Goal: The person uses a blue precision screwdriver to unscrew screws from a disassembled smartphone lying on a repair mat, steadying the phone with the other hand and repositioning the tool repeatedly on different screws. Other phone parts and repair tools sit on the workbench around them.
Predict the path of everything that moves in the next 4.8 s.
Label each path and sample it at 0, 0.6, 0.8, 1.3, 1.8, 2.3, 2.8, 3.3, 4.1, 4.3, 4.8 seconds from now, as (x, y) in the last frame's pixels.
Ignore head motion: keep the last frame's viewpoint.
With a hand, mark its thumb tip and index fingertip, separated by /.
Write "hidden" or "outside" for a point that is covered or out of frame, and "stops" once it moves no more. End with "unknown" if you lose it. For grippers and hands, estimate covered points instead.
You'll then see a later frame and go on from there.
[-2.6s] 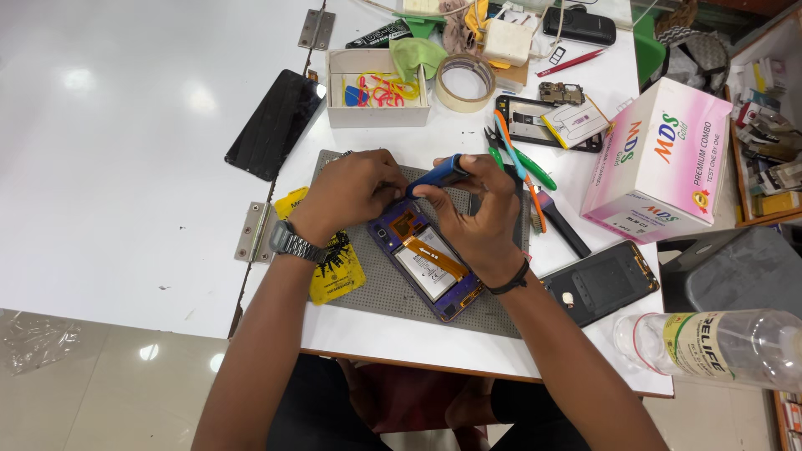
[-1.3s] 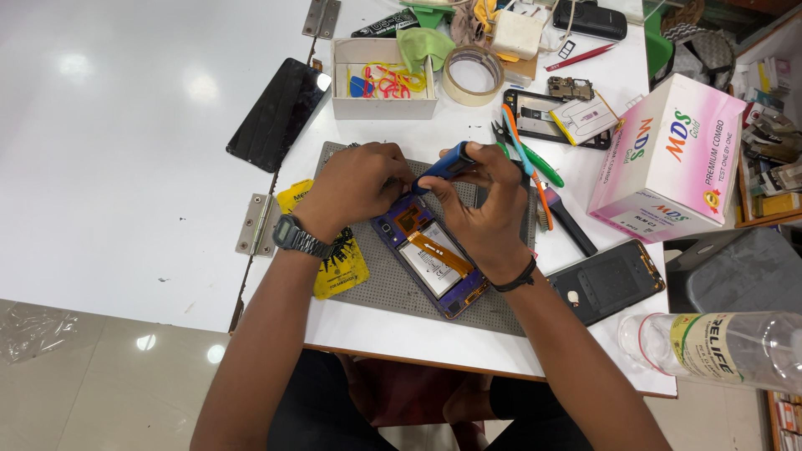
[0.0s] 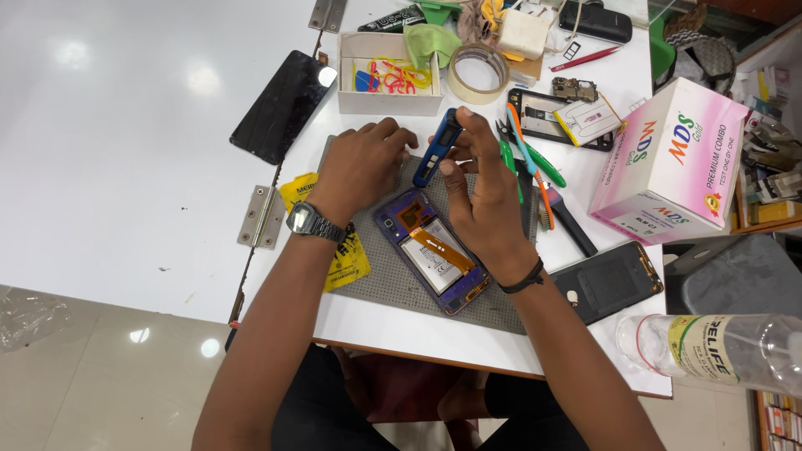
blue precision screwdriver: (437, 148) (434, 133) (438, 131) (421, 143) (421, 145) (433, 141) (437, 144) (440, 141) stops
right hand: (442, 161)/(466, 111) (430, 139)/(454, 91) (420, 144)/(456, 97) (412, 137)/(433, 108) (423, 137)/(428, 116) (418, 143)/(448, 115) (418, 144)/(451, 114) (429, 139)/(449, 109) (426, 139)/(449, 107) (430, 138)/(447, 105) (421, 144)/(449, 107)

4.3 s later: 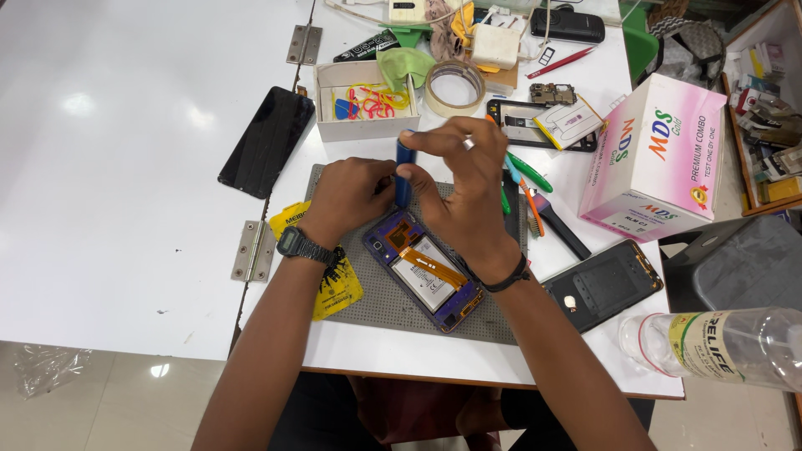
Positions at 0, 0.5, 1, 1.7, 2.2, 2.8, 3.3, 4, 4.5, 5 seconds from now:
blue precision screwdriver: (405, 169) (409, 168) (408, 169) (410, 168) (409, 171) (419, 171) (403, 171) (406, 169) (408, 170) (436, 161)
right hand: (395, 167)/(406, 135) (387, 174)/(409, 137) (404, 171)/(415, 146) (406, 173)/(414, 147) (404, 173)/(408, 145) (415, 165)/(419, 138) (399, 169)/(401, 136) (402, 165)/(404, 138) (393, 172)/(408, 140) (437, 151)/(461, 127)

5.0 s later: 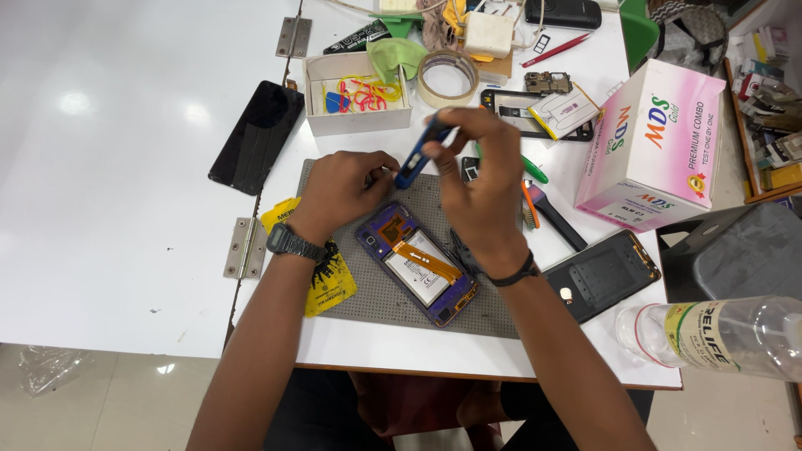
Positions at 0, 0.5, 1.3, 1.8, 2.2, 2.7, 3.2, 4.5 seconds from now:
blue precision screwdriver: (421, 153) (440, 148) (428, 150) (425, 150) (417, 153) (405, 159) (449, 129) (439, 139)
left hand: (388, 182)/(394, 171) (388, 205)/(390, 198) (386, 175)/(381, 175) (394, 174)/(394, 166) (395, 178)/(393, 169) (388, 186)/(374, 180) (404, 175)/(402, 163) (474, 110)/(474, 107)
right hand: (422, 143)/(446, 118) (438, 136)/(461, 109) (412, 162)/(427, 122) (411, 169)/(423, 116) (412, 175)/(414, 118) (414, 176)/(405, 128) (441, 151)/(453, 95) (447, 158)/(448, 118)

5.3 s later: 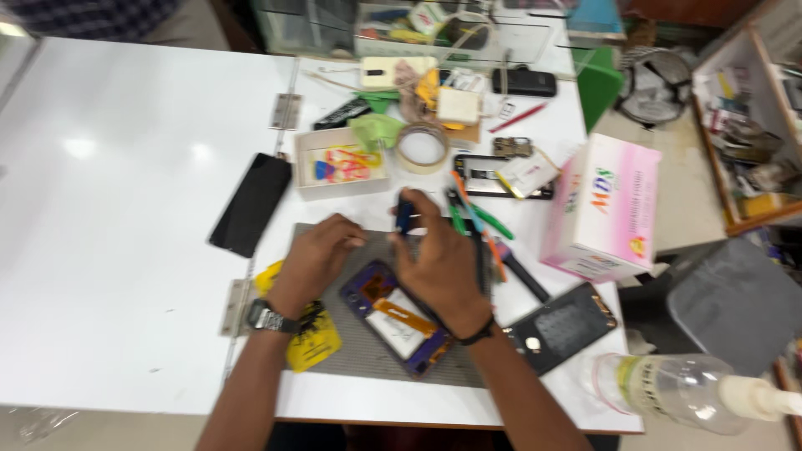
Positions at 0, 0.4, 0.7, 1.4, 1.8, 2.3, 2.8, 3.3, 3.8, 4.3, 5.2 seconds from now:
blue precision screwdriver: (403, 215) (410, 226) (405, 235) (398, 244) (390, 247) (398, 244) (395, 247) (381, 264) stops
left hand: (360, 241)/(361, 236) (350, 259)/(351, 255) (353, 263)/(352, 259) (356, 262)/(356, 256) (361, 264)/(361, 261) (365, 263)/(363, 259) (369, 266)/(366, 261) (372, 299)/(378, 279) stops
right hand: (394, 238)/(410, 192) (398, 236)/(457, 203) (393, 244)/(453, 219) (385, 249)/(437, 225) (380, 257)/(412, 228) (388, 251)/(423, 224) (386, 254)/(417, 220) (376, 276)/(385, 230) stops

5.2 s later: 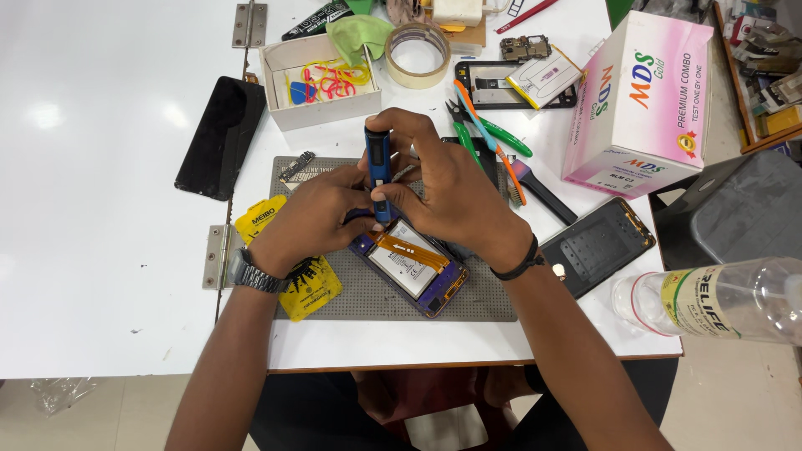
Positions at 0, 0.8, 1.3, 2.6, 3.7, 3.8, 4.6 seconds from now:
blue precision screwdriver: (378, 173) (374, 184) (368, 184) (382, 185) (376, 191) (380, 196) (356, 216)
left hand: (374, 232)/(377, 209) (365, 218)/(370, 198) (356, 202)/(351, 185) (360, 187)/(353, 177) (356, 185)/(350, 176) (357, 186)/(349, 177) (348, 192)/(336, 184)
right hand: (375, 194)/(375, 122) (368, 214)/(373, 150) (356, 222)/(360, 159) (357, 196)/(383, 171) (364, 194)/(374, 164) (361, 196)/(381, 163) (348, 202)/(363, 175)

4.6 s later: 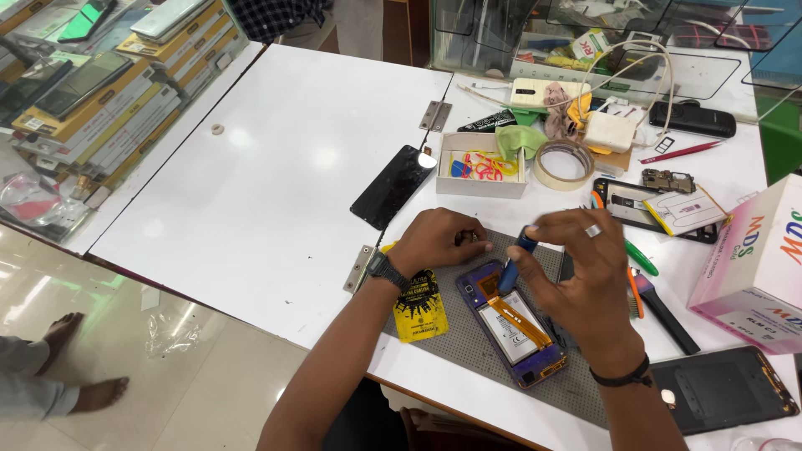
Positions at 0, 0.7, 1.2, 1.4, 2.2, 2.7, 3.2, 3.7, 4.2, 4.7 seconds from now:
blue precision screwdriver: (516, 261) (509, 262) (507, 260) (504, 262) (545, 226) (545, 222) (542, 198) (551, 192) (572, 204) (579, 199)
left hand: (490, 249)/(479, 242) (489, 251)/(476, 243) (487, 252)/(475, 242) (487, 252)/(475, 242) (495, 243)/(494, 232) (502, 242)/(496, 233) (497, 228)/(492, 219) (505, 227)/(520, 207) (584, 168)/(595, 151) (602, 162)/(643, 123)
right hand: (511, 250)/(533, 233) (506, 256)/(524, 238) (506, 256)/(522, 235) (503, 258)/(516, 232) (523, 240)/(557, 206) (529, 236)/(551, 197) (539, 223)/(555, 187) (545, 215)/(566, 179) (566, 218)/(589, 188) (570, 214)/(596, 182)

